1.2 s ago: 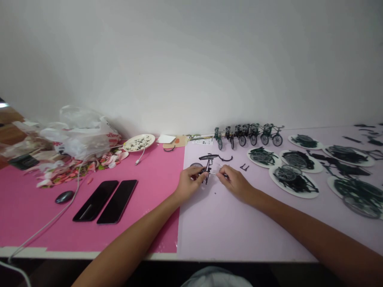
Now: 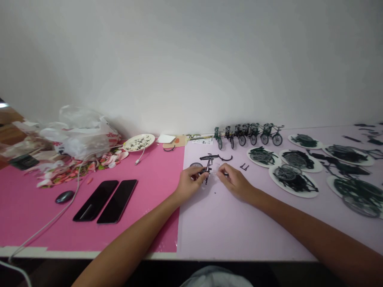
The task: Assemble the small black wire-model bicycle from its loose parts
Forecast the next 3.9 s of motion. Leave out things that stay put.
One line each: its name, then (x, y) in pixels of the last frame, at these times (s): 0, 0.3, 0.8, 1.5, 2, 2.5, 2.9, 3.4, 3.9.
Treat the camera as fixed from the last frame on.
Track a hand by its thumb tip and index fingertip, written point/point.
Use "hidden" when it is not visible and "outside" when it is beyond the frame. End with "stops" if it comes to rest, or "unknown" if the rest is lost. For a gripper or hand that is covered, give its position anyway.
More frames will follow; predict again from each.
left hand: (209, 173)/(208, 170) (208, 173)/(208, 170) (208, 172)/(207, 170) (209, 173)/(207, 168) (209, 176)/(206, 171) (213, 177)/(210, 171) stops
right hand: (218, 174)/(221, 177) (218, 177)/(219, 175) (217, 175)/(220, 177) (222, 169)/(217, 172) (216, 174)/(212, 169) (214, 177)/(209, 169) (215, 176)/(211, 170) stops

